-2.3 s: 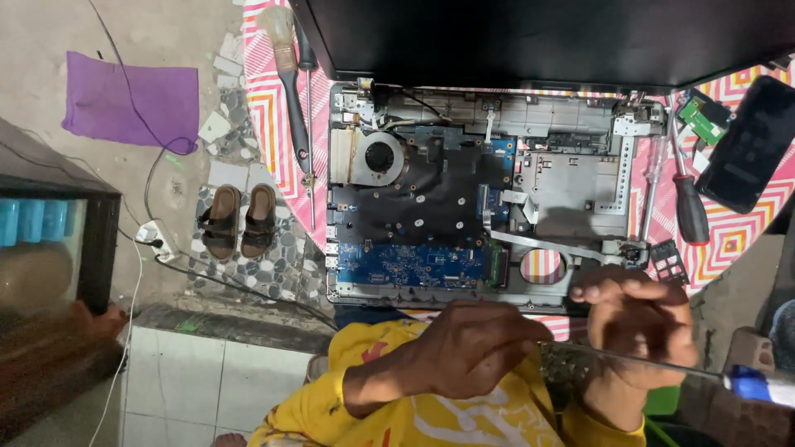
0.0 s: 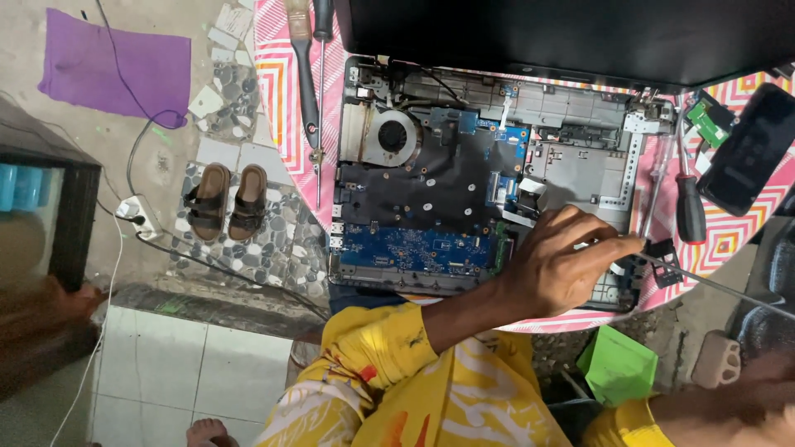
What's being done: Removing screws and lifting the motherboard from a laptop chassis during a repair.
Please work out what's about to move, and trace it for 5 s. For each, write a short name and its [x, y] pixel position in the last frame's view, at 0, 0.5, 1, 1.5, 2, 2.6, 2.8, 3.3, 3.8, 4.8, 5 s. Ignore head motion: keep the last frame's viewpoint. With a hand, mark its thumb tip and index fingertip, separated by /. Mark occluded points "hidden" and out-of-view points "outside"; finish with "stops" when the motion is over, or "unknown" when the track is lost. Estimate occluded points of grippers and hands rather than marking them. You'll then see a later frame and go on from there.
blue and white screwdriver: [745, 297] [775, 208] [725, 263] [737, 205] [706, 214] [720, 212] [729, 219] [706, 196] [690, 208] [791, 229] [761, 227]
left hand: [612, 253]/[636, 241] [588, 208]/[607, 200] [569, 228]/[587, 215] [589, 210]/[585, 193] [591, 219]/[574, 206] [590, 216]/[573, 203] [604, 222]/[587, 201] [601, 213]/[577, 206] [601, 224]/[579, 198] [507, 213]/[496, 210] [448, 195]/[429, 205]

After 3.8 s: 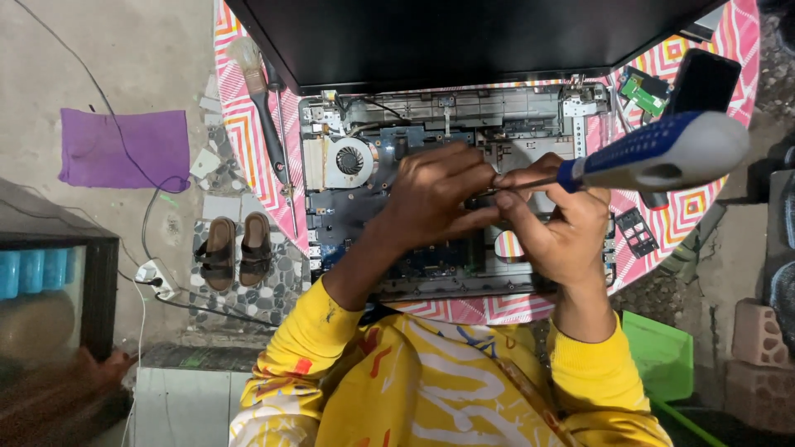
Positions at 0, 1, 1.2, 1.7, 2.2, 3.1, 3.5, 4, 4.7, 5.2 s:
blue and white screwdriver: [581, 174] [668, 174] [650, 178] [628, 176] [646, 122] [402, 244] [529, 169] [526, 164] [520, 163] [525, 160]
blue motherboard with black cover sheet: [369, 209] [369, 209] [369, 209] [369, 209] [369, 209] [369, 209] [369, 209] [399, 198] [392, 202] [386, 205]
left hand: [511, 204]/[492, 184] [447, 212]/[439, 211] [385, 205]/[372, 217] [279, 201]/[275, 184] [291, 195]/[289, 178] [367, 214]/[361, 176] [327, 231]/[325, 218] [391, 280]/[386, 221] [391, 273]/[395, 260] [388, 278]/[385, 257]
right hand: [495, 189]/[501, 183] [616, 184]/[609, 179] [615, 191]/[614, 184] [589, 195]/[589, 190] [551, 210]/[539, 221] [457, 295]/[468, 305] [535, 244]/[543, 250] [521, 228]/[529, 245] [519, 230]/[527, 245] [527, 230]/[524, 233]

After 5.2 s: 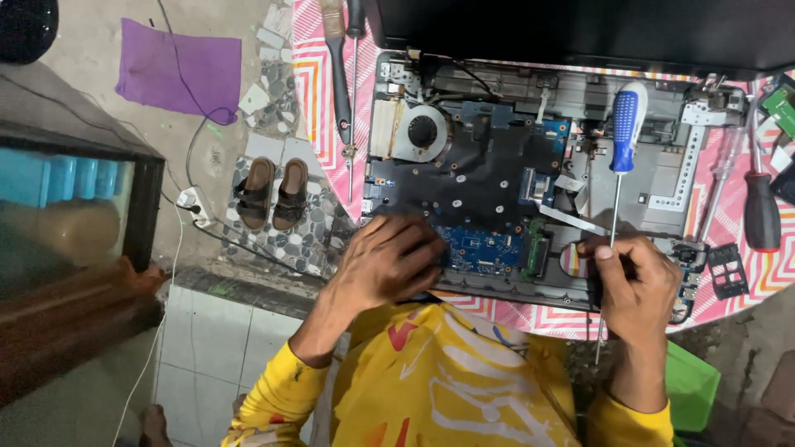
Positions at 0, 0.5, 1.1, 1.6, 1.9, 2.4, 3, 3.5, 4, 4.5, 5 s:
blue and white screwdriver: [621, 169] [618, 168] [626, 167] [627, 166] [630, 167] [636, 164] [633, 160] [651, 158] [653, 158] [648, 158] [646, 157]
blue motherboard with black cover sheet: [460, 191] [459, 193] [464, 192] [463, 191] [465, 190] [462, 197] [465, 193] [474, 191] [477, 203] [481, 210] [469, 202]
silver laptop cooling fan: [421, 133] [421, 133] [463, 122] [430, 130] [429, 128] [435, 129] [437, 127] [437, 133] [433, 145] [430, 150] [425, 149]
left hand: [438, 267]/[441, 245] [415, 198]/[392, 163] [395, 156]/[400, 140] [429, 176]/[415, 157] [434, 175]/[422, 158] [410, 171]/[401, 159] [409, 166]/[401, 155] [419, 168]/[424, 155] [433, 192]/[416, 189] [445, 186]/[417, 181] [427, 185]/[410, 186]
right hand: [600, 248]/[595, 250] [600, 249]/[596, 252] [604, 247]/[599, 251] [607, 247]/[603, 254] [607, 250]/[599, 257] [616, 243]/[610, 250] [615, 241]/[613, 250] [620, 241]/[614, 253] [622, 237]/[616, 252] [619, 238]/[608, 247] [616, 239]/[608, 248]

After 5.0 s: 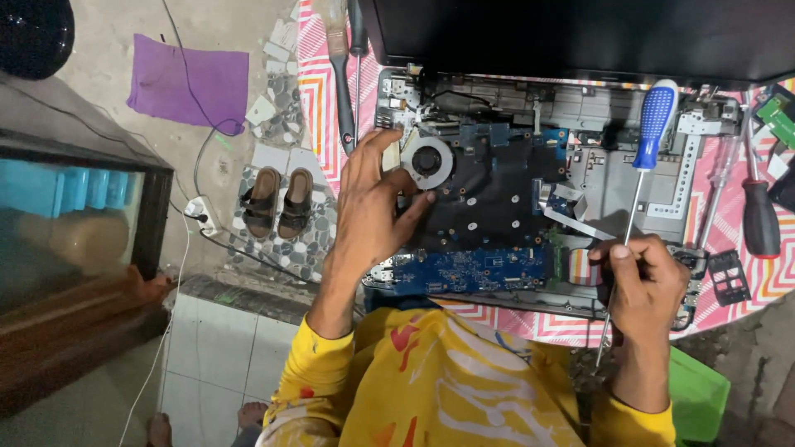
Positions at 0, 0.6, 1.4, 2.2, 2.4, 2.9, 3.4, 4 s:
blue and white screwdriver: [643, 166] [559, 183] [496, 194] stops
silver laptop cooling fan: [426, 161] [452, 163] [445, 171] stops
black smartphone: [785, 186] [785, 186] [785, 186] outside outside stops
left hand: [429, 198]/[412, 199] [458, 130]/[460, 119] [458, 109]/[450, 115] stops
right hand: [618, 247]/[610, 255] [564, 253]/[575, 264] [534, 260]/[547, 250] outside outside outside outside outside

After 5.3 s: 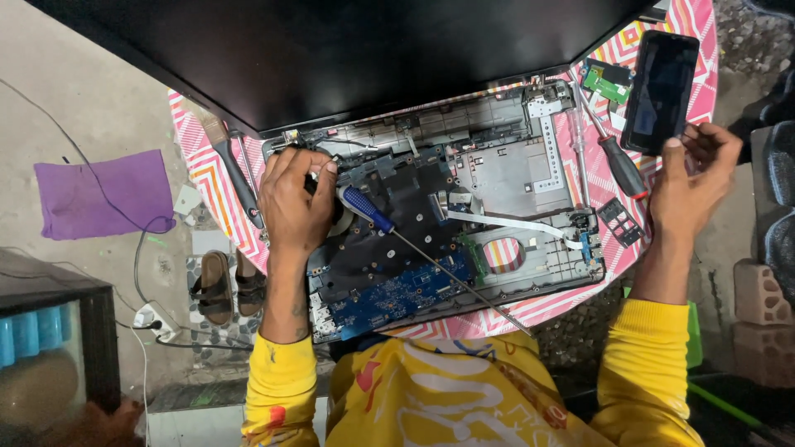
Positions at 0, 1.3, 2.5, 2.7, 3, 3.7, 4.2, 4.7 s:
black smartphone: [662, 93] [659, 80] [662, 84] [661, 85] [661, 84] [671, 80] stops
right hand: [674, 147]/[702, 128] [643, 94]/[723, 35] [647, 99]/[719, 20] [647, 98]/[713, 17] [646, 98]/[715, 15] [653, 89]/[726, 6] [649, 85]/[726, 3] [653, 83]/[721, 4]

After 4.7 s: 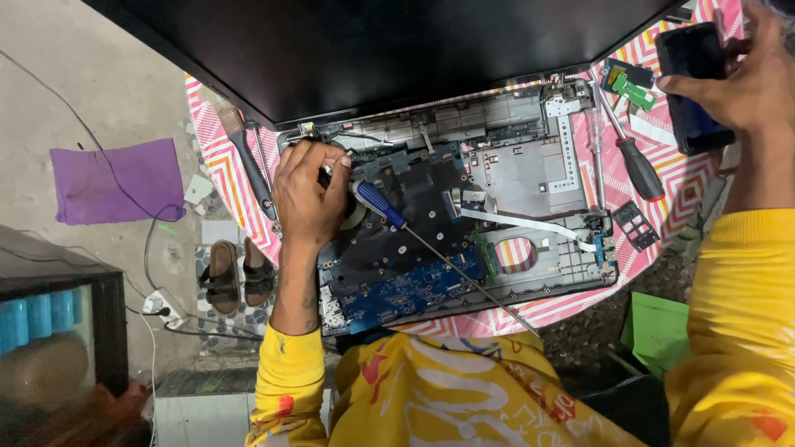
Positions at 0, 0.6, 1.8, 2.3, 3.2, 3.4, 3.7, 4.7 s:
right hand: [674, 87]/[749, 9] [673, 86]/[744, 5] [672, 85]/outside [672, 83]/[741, 6] [747, 71]/[742, 60] [734, 99]/[716, 91] [739, 113]/[715, 104] [706, 110]/[708, 95]

